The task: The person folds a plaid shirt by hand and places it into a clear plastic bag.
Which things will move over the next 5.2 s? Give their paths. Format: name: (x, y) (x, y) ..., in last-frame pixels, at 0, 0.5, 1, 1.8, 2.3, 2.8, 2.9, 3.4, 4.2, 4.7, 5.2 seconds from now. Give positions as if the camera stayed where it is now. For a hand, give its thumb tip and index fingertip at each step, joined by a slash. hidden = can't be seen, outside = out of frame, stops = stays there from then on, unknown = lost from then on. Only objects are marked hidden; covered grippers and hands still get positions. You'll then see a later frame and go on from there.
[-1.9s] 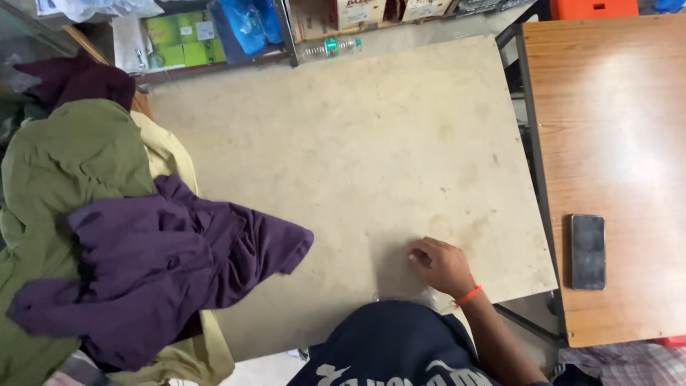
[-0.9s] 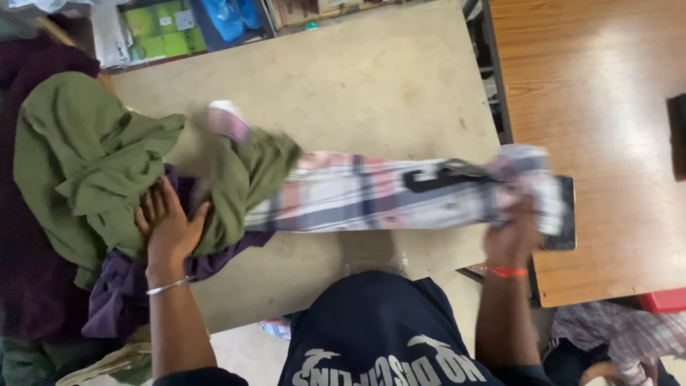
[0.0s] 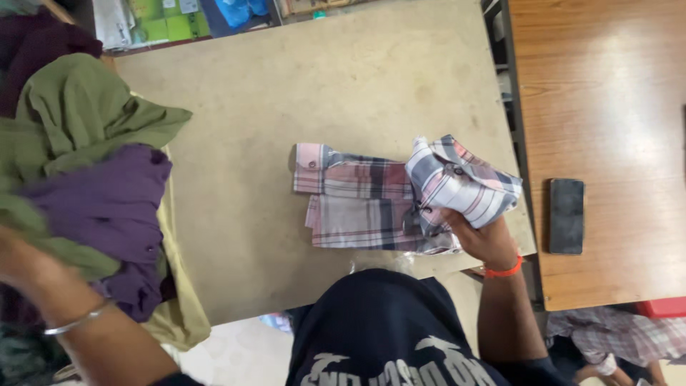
pink, white and navy plaid shirt: (407, 198) (443, 190) (359, 192) (352, 207) (325, 167) (372, 199) (371, 201) (363, 178) (351, 154) (351, 189) (337, 181)
olive green garment: (75, 129) (92, 117) stops
purple garment: (113, 220) (133, 219) stops
left hand: (9, 215)/(10, 205) (342, 233)/(338, 191) (194, 221)/(198, 195) (232, 193)/(236, 180) (122, 151)/(131, 153) (255, 255)/(255, 247) (254, 227)/(249, 213) (258, 185)/(251, 154) (207, 171)/(201, 172) (182, 189)/(174, 172) (158, 145)/(149, 135)
right hand: (443, 208)/(441, 193) (482, 223)/(497, 188) (503, 219)/(510, 215) (428, 192)/(429, 140) (505, 137)/(511, 131) (465, 256)/(460, 221) (461, 240)/(464, 220) (430, 174)/(449, 141) (449, 207)/(437, 196) (479, 271)/(476, 263) (425, 154)/(431, 114)

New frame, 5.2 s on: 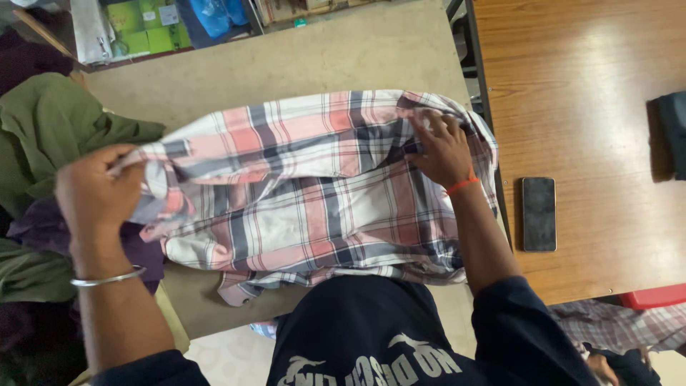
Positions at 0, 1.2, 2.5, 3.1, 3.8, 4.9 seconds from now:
pink, white and navy plaid shirt: (322, 188) (339, 186) (331, 167) (323, 165) (323, 125) (322, 144)
left hand: (141, 158)/(132, 149) (230, 214)/(203, 189) (226, 184)/(197, 158) (220, 154)/(189, 129) (247, 246)/(226, 216) (220, 258)/(222, 248)
right hand: (409, 157)/(412, 118) (424, 187)/(425, 165) (429, 184)/(445, 156) (428, 143)/(445, 108) (451, 243)/(447, 233) (528, 318)/(507, 305)

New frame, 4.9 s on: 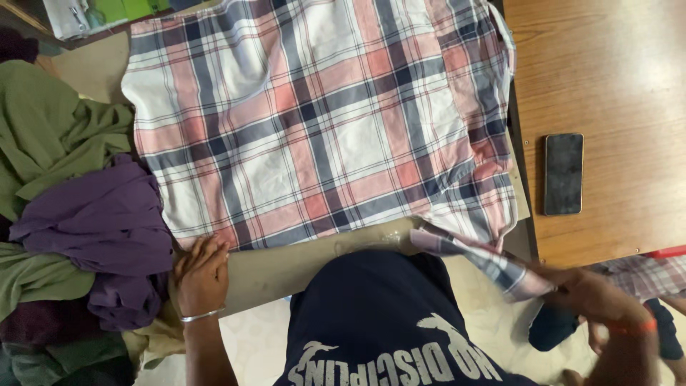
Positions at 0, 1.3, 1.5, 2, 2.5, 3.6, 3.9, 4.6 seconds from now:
pink, white and navy plaid shirt: (322, 123) (318, 133) (317, 127) (319, 133) (318, 137) (318, 110) (311, 103) (320, 102)
left hand: (224, 253)/(224, 243) (215, 284)/(210, 276) (209, 274)/(189, 274) (207, 285)/(202, 287) (199, 289)/(193, 285) (152, 180)/(154, 180) (198, 179)/(176, 172) (246, 181)/(202, 163)
right hand: (551, 297)/(528, 284) (497, 226)/(523, 202) (484, 221)/(515, 203) (509, 221)/(504, 231) (530, 224)/(530, 217) (499, 33)/(492, 33) (451, 87)/(463, 68) (429, 144)/(450, 145)

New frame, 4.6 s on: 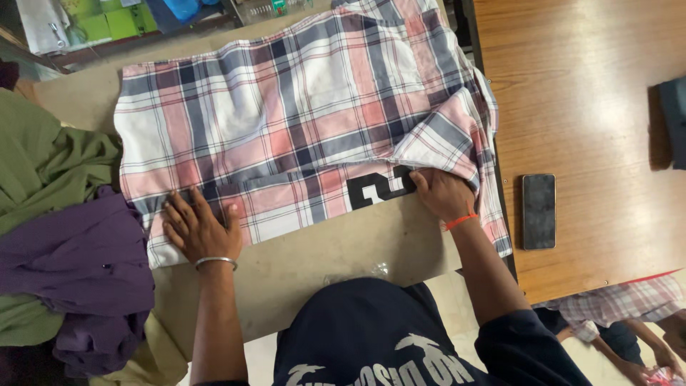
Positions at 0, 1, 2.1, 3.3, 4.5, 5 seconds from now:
pink, white and navy plaid shirt: (311, 134) (322, 172) (317, 181) (313, 176) stops
left hand: (235, 208)/(192, 189) (225, 248)/(185, 230) (319, 264)/(307, 228) (288, 304)/(285, 260) (240, 272)/(228, 275) (240, 276)/(232, 270)
right hand: (414, 176)/(434, 177) (413, 217)/(429, 217) (468, 239)/(451, 226) (408, 192)/(401, 162) (456, 233)/(448, 229) (384, 204)/(382, 182)

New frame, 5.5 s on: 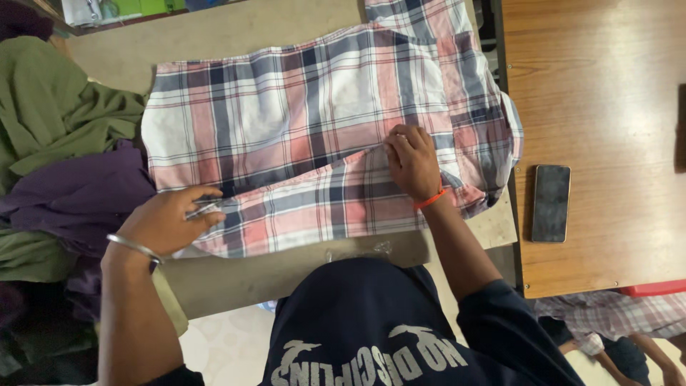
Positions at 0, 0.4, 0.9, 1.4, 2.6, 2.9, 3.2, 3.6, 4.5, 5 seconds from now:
pink, white and navy plaid shirt: (327, 145) (328, 143) (329, 146) (329, 142) (333, 157) stops
left hand: (226, 219)/(216, 195) (210, 245)/(201, 205) (187, 235)/(185, 211) (208, 244)/(182, 189) (225, 230)/(191, 209) (230, 229)/(195, 206) (234, 229)/(197, 208) (236, 223)/(202, 199) (235, 219)/(200, 195) (228, 213)/(192, 188)
right hand: (386, 150)/(386, 141) (424, 202)/(442, 169) (460, 181)/(464, 171) (456, 185)/(469, 162) (454, 193)/(476, 169) (457, 187)/(482, 161) (449, 187)/(472, 161) (431, 186)/(444, 158) (429, 184)/(444, 157) (440, 175)/(455, 146)

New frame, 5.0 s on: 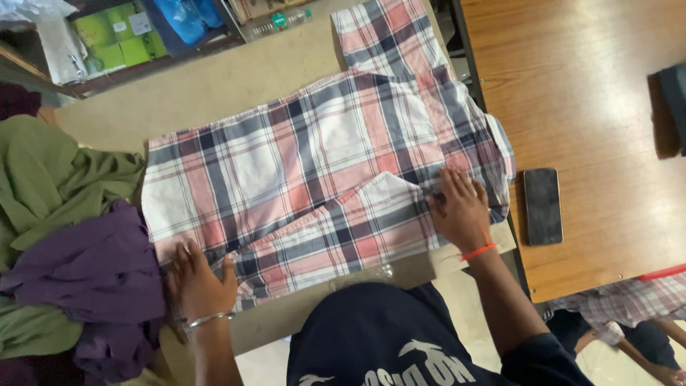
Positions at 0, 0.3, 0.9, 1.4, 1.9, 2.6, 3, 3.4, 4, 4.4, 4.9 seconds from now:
pink, white and navy plaid shirt: (325, 188) (329, 193) (331, 191) (327, 194) (341, 219) (346, 222) (343, 217) (352, 218) (350, 206) (350, 202) (344, 209)
left hand: (227, 256)/(189, 236) (186, 183)/(179, 166) (165, 146)/(161, 142) (142, 169)/(136, 168) (190, 257)/(189, 254) (262, 254)/(234, 230) (266, 260)/(239, 234) (270, 201)/(254, 170) (326, 118)/(326, 69) (307, 83)/(315, 72) (258, 227)/(262, 192)
right hand: (430, 194)/(442, 165) (443, 108)/(457, 89) (429, 71)/(441, 54) (454, 73)/(454, 74) (472, 149)/(470, 139) (381, 93)/(414, 50) (391, 109)/(397, 84) (392, 167)/(382, 163) (390, 161)/(382, 153) (413, 177)/(401, 155) (417, 193)/(398, 162)

